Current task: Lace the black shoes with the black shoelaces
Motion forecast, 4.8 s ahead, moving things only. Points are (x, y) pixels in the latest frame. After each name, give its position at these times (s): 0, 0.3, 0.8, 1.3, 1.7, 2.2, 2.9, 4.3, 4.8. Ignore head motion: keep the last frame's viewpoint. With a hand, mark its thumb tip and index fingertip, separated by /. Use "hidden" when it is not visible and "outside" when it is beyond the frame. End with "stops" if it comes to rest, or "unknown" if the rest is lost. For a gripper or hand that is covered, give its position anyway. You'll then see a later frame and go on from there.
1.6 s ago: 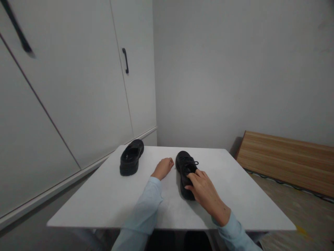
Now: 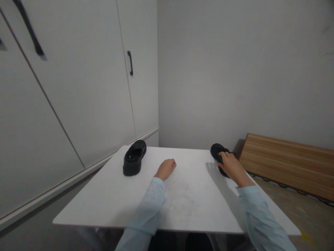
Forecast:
black leather shoe: (135, 158) (135, 158) (135, 158) (135, 158) (135, 157) (151, 160) (183, 175) (187, 178) (187, 178)
left hand: (174, 164)/(176, 166) (174, 164)/(175, 166) (173, 162)/(174, 164) (145, 163)/(146, 149) (137, 165)/(139, 158) (157, 165)/(157, 162) (191, 192)/(192, 191) (148, 162)/(141, 161) (145, 162)/(138, 160)
right hand: (219, 162)/(219, 157) (194, 164)/(192, 160) (185, 176)/(181, 176) (186, 175)/(183, 175) (186, 175)/(183, 175) (188, 172)/(184, 172) (195, 164)/(193, 163) (196, 170)/(193, 159) (196, 170)/(194, 159)

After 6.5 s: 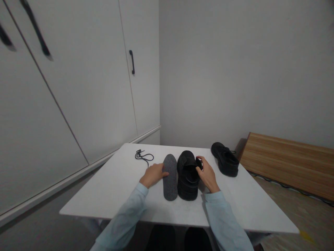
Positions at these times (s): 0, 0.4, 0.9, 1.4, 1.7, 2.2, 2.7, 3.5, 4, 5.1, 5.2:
gray insole: (170, 177) (170, 177) (170, 177) (170, 177) (170, 177) (170, 177) (170, 177) (169, 180) (169, 178) (179, 177) (181, 173)
black shoelace: (144, 157) (144, 157) (145, 155) (149, 158) (152, 156) (168, 149) (170, 158) (167, 160) stops
left hand: (167, 174)/(165, 170) (154, 156)/(151, 153) (152, 160)/(149, 156) (147, 158)/(150, 157) (147, 159)/(151, 156) (163, 154)/(166, 149) (165, 162)/(168, 156) (175, 169)/(173, 166) (174, 172)/(174, 167) (191, 166)/(192, 160) (191, 159)/(192, 157)

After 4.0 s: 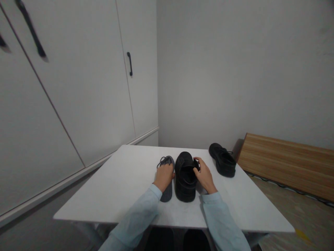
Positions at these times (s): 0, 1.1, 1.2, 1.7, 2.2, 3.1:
black leather shoe: (186, 177) (186, 179) (186, 179) (188, 180) (187, 179) (187, 154)
gray insole: (167, 180) (176, 179) (178, 174) (178, 176) (176, 177) (189, 203)
left hand: (172, 174)/(171, 169) (189, 167)/(189, 161) (188, 160)/(189, 159) (185, 161)/(189, 150) (184, 161)/(191, 149) (192, 169)/(199, 169)

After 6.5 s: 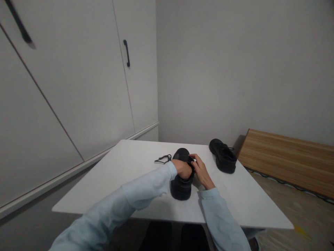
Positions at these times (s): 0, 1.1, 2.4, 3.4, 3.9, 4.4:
right hand: (193, 162)/(189, 157) (192, 162)/(188, 157) (191, 159)/(187, 158) (185, 160)/(181, 156) (184, 158)/(180, 155) (181, 159)/(178, 155)

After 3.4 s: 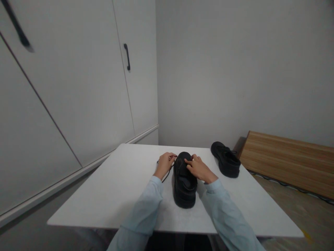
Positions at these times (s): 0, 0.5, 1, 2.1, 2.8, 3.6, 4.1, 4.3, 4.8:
black shoelace: (169, 169) (171, 166) (169, 169) (161, 162) (164, 162) (164, 161) (169, 163) (165, 161) (166, 164)
left hand: (175, 158)/(178, 157) (175, 160)/(177, 160) (175, 161)/(176, 161) (178, 160)/(178, 161) (184, 157)/(186, 157) (183, 153)/(183, 156) (184, 143)/(185, 145) (192, 146)/(191, 147) (195, 162)/(195, 161)
right hand: (188, 165)/(184, 161) (187, 163)/(183, 160) (184, 164)/(181, 160) (183, 161)/(182, 161) (186, 157)/(185, 159) (193, 159)/(192, 157) (197, 160)/(196, 158) (197, 160)/(196, 158) (197, 161)/(197, 161)

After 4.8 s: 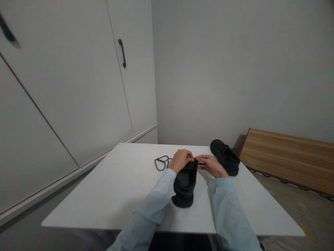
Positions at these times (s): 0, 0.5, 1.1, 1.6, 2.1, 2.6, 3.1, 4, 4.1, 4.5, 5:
black shoelace: (163, 162) (164, 162) (163, 162) (165, 164) (167, 162) (174, 159) (174, 161) (174, 162) (176, 160) (184, 146) (184, 133)
left hand: (193, 160)/(194, 159) (193, 160)/(193, 160) (192, 154)/(192, 151) (163, 178)/(160, 175) (159, 164)/(160, 165) (183, 149)/(181, 150) (193, 155)/(192, 154) (190, 151)/(191, 149) (190, 149)/(190, 148) (189, 138)/(187, 136) (189, 112)/(188, 111)
right hand: (196, 159)/(195, 159) (195, 159)/(195, 160) (195, 158)/(197, 164) (198, 155)/(199, 160) (202, 149)/(200, 155) (201, 148)/(198, 153) (196, 151)/(194, 156) (187, 163)/(186, 154) stops

